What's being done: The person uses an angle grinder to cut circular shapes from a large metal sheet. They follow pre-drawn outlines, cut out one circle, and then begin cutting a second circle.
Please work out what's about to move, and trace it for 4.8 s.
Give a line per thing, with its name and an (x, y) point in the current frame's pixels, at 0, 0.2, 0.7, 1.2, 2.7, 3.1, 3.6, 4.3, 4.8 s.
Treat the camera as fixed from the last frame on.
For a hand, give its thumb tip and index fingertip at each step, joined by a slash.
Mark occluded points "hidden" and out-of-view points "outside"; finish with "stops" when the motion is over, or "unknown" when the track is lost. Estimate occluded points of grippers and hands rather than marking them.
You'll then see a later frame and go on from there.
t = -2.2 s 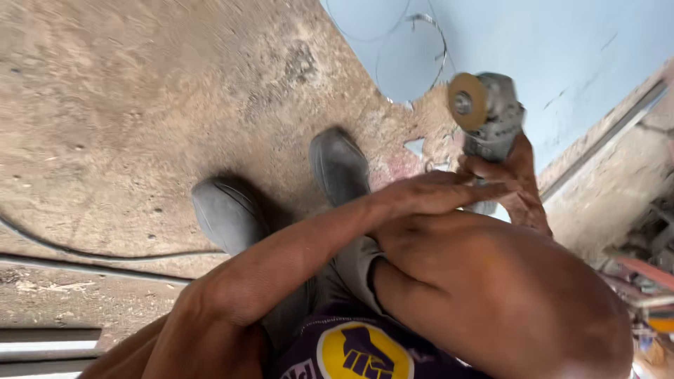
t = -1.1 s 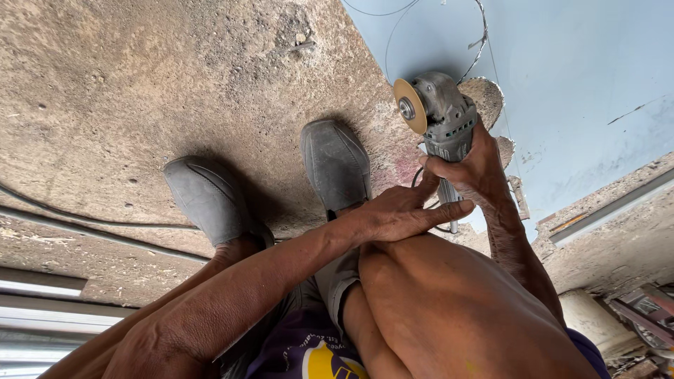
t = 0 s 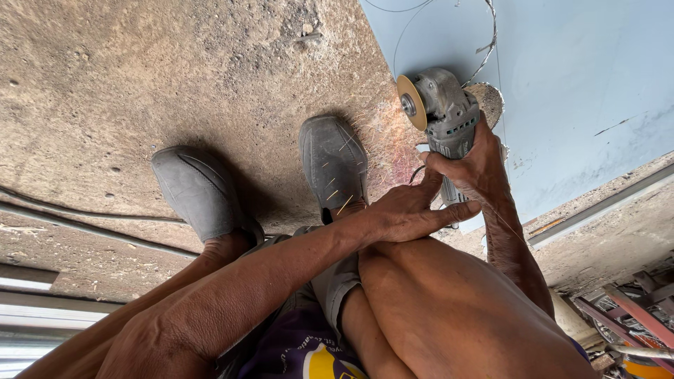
left hand: (473, 213)/(428, 167) (477, 211)/(429, 166) (484, 212)/(437, 161) (486, 209)/(442, 165) (483, 209)/(437, 167) (478, 209)/(435, 155) (480, 206)/(433, 160) (479, 207)/(429, 172) (479, 207)/(438, 160)

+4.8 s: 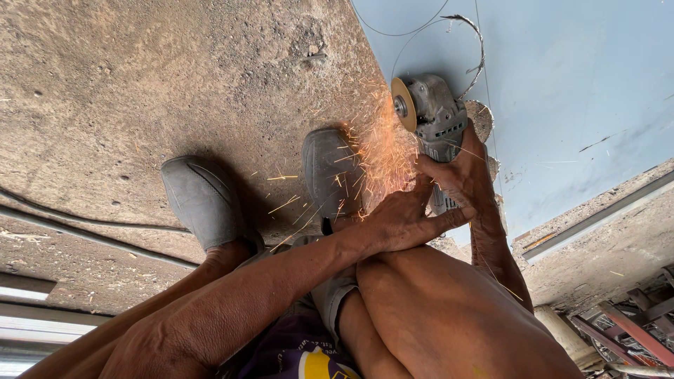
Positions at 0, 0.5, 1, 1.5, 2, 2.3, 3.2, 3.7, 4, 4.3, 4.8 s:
gray angle grinder with tan cutting disc: (439, 127) (439, 130) (440, 123) (468, 122) (442, 144) (427, 149) (423, 132) (428, 136) stops
left hand: (470, 218)/(431, 173) (467, 215)/(426, 174) (469, 218)/(426, 168) (504, 217)/(448, 204) (462, 241)/(446, 219) (428, 230)/(394, 191) (444, 224)/(395, 168) (446, 227)/(400, 174) (447, 230)/(406, 177) (447, 230)/(410, 187) (447, 231)/(406, 183)
right hand: (417, 160)/(439, 120) (416, 163)/(439, 123) (417, 155)/(437, 117) (438, 153)/(465, 116) (412, 169)/(441, 130) (401, 172)/(424, 139) (396, 162)/(422, 120) (401, 167)/(428, 126) (404, 168)/(431, 129) (404, 168)/(431, 130) (402, 166)/(426, 133)

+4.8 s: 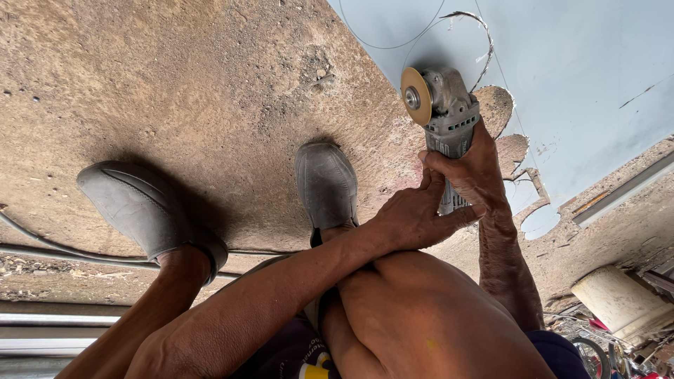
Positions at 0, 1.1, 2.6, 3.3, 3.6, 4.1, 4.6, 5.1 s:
left hand: (479, 215)/(430, 170) (479, 216)/(430, 167) (471, 207)/(440, 174) (478, 212)/(442, 162) (478, 213)/(442, 176) (472, 215)/(443, 172) (447, 210)/(422, 175) (453, 209)/(423, 175)
right hand: (423, 156)/(444, 118) (424, 160)/(445, 120) (423, 161)/(446, 121) (430, 159)/(453, 116) (427, 156)/(452, 111) (431, 161)/(454, 121) (414, 162)/(433, 130) (413, 163)/(439, 126)

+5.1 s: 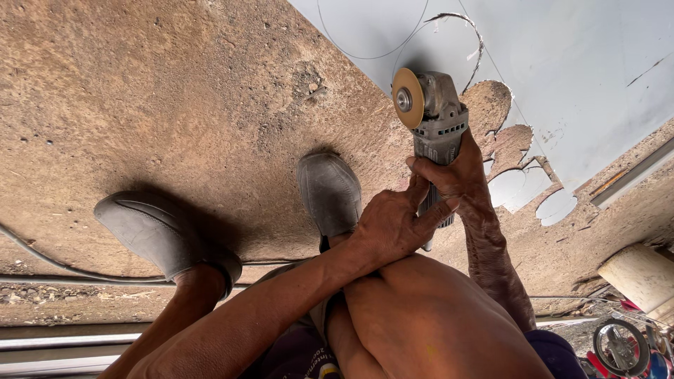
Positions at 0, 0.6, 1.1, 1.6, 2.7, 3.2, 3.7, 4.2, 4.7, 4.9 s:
gray angle grinder with tan cutting disc: (437, 128) (437, 123) (438, 123) (439, 123) (442, 123) (444, 121) (443, 121) (450, 134) (442, 131) (454, 114)
left hand: (453, 207)/(423, 175) (452, 209)/(423, 169) (450, 208)/(427, 176) (452, 207)/(428, 179) (457, 208)/(430, 166) (460, 205)/(431, 165) (457, 216)/(452, 189) (472, 217)/(436, 206) (472, 228)/(434, 227) (461, 221)/(443, 200)
right hand: (412, 163)/(434, 124) (410, 157)/(433, 119) (412, 157)/(435, 120) (413, 157)/(436, 121) (416, 158)/(439, 117) (417, 158)/(439, 116) (419, 159)/(441, 118) (431, 170)/(447, 133) (411, 166)/(435, 121) (425, 150)/(443, 112)

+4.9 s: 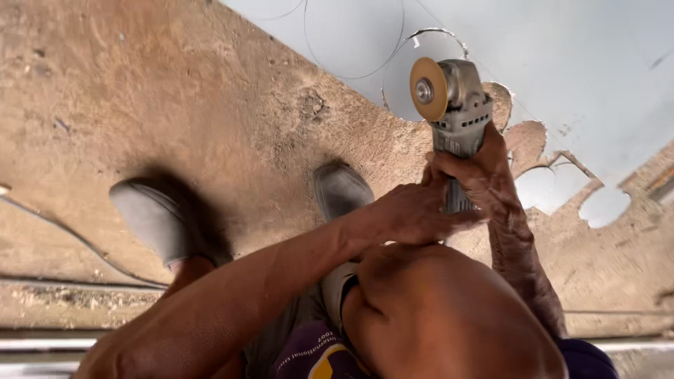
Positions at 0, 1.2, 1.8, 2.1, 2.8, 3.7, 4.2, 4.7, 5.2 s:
gray angle grinder with tan cutting disc: (459, 120) (423, 156) (426, 155) (424, 155) (423, 154) (423, 147) (424, 147) (432, 150) (423, 155)
left hand: (477, 224)/(462, 205) (426, 249)/(401, 190) (434, 251)/(413, 182) (433, 249)/(410, 182) (432, 248)/(408, 182) (435, 245)/(405, 181) (433, 247)/(410, 183) (433, 247)/(410, 186) (427, 246)/(403, 189)
right hand: (432, 157)/(449, 119) (399, 183)/(416, 154) (401, 186)/(425, 150) (400, 185)/(424, 148) (398, 185)/(424, 150) (397, 179)/(422, 144) (397, 180)/(425, 143) (402, 182)/(425, 149) (397, 184)/(417, 155)

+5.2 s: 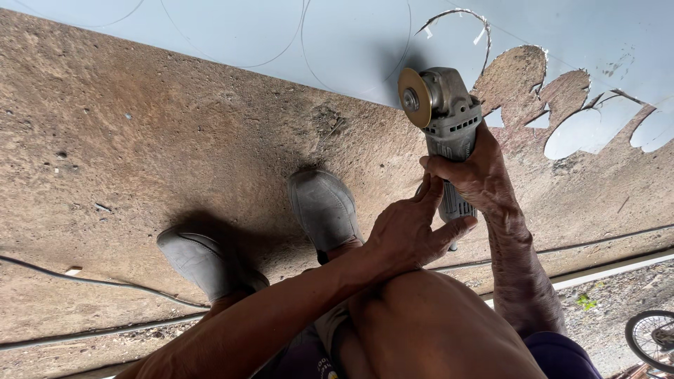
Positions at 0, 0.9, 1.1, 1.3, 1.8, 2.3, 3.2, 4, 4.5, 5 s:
gray angle grinder with tan cutting disc: (450, 126) (450, 120) (448, 119) (447, 120) (460, 133) (436, 128) (438, 138) stops
left hand: (472, 225)/(434, 166) (468, 219)/(428, 157) (465, 219)/(423, 157) (464, 217)/(422, 156) (462, 237)/(434, 181) (468, 236)/(403, 218) (450, 246)/(427, 173) (448, 242)/(425, 169) (447, 243)/(423, 168) (451, 247)/(429, 169)
right hand: (428, 163)/(442, 125) (427, 158)/(443, 122) (424, 156)/(439, 120) (422, 156)/(438, 120) (432, 169)/(438, 150) (409, 163)/(421, 136) (409, 170)/(435, 134) (406, 171)/(432, 128) (405, 168)/(429, 129) (405, 170)/(437, 125)

